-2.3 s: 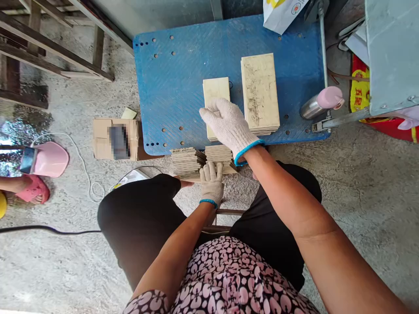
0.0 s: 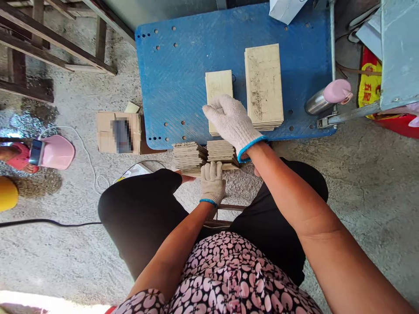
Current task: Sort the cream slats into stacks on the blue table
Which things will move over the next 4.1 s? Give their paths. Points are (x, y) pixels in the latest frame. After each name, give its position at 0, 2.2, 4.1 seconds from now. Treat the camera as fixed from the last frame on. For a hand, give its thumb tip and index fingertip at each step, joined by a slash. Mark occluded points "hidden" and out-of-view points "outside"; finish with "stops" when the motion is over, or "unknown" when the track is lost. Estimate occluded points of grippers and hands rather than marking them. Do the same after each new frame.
cream slat: (222, 167) (229, 117) (220, 104)
left hand: (223, 181)/(219, 164) (205, 110)/(211, 109) (210, 108)/(201, 98)
right hand: (203, 107)/(209, 114) (233, 96)/(233, 106) (223, 84)/(225, 92)

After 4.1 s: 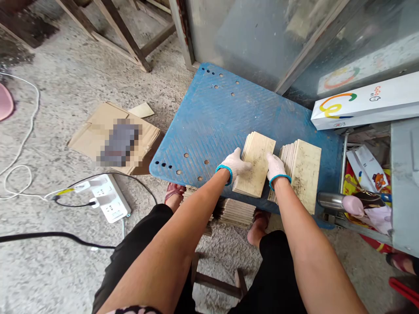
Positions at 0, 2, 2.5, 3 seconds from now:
left hand: (251, 168)/(240, 150) (226, 234)/(225, 210) (219, 238)/(221, 213) (221, 236)/(220, 212)

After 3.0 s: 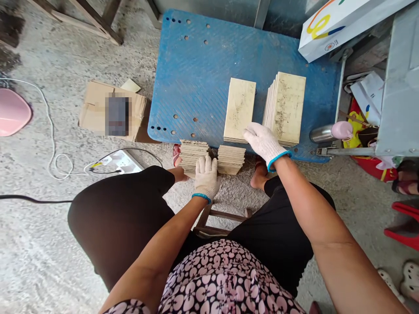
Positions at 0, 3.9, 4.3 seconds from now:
cream slat: (229, 168) hidden (238, 107)
left hand: (218, 178)/(214, 160) (206, 142)/(207, 142) (209, 147)/(211, 146)

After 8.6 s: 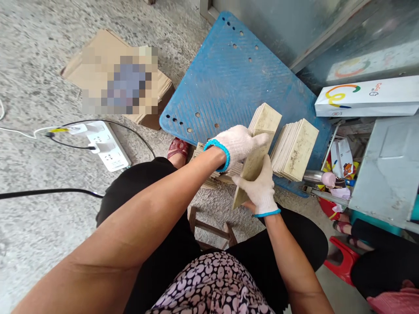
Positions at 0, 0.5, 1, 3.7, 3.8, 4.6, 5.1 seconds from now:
cream slat: (253, 167) (259, 143) (262, 132) stops
cream slat: hidden hidden hidden (238, 188) (239, 189) (264, 177) (260, 161)
left hand: (267, 138)/(250, 149) (249, 181)/(246, 174) (241, 173)/(239, 171) unknown

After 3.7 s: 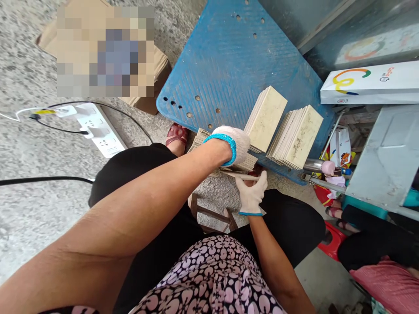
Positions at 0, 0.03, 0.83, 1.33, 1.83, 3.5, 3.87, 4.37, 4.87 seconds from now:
cream slat: (241, 175) (242, 176) hidden (278, 147) (266, 123) (263, 115) stops
cream slat: hidden hidden hidden hidden hidden hidden (242, 166) (241, 165) (250, 177)
right hand: (239, 177)/(265, 172) (241, 178)/(268, 172) (261, 179)/(293, 168) (243, 170)/(276, 151) (258, 128)/(275, 127) (257, 144)/(276, 143) (232, 163)/(259, 162) (233, 163)/(259, 161) (247, 180)/(277, 169)

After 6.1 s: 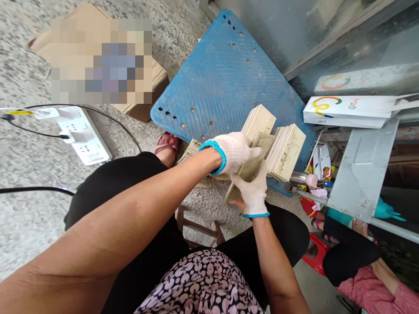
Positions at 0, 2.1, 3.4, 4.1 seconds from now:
cream slat: (251, 166) (258, 134) stops
left hand: (257, 153)/(242, 155) (234, 172)/(232, 170) (234, 169)/(233, 162) (234, 170)/(233, 161)
right hand: (233, 174)/(262, 160) (248, 129)/(262, 130) (256, 148)/(270, 145) (223, 174)/(249, 174)

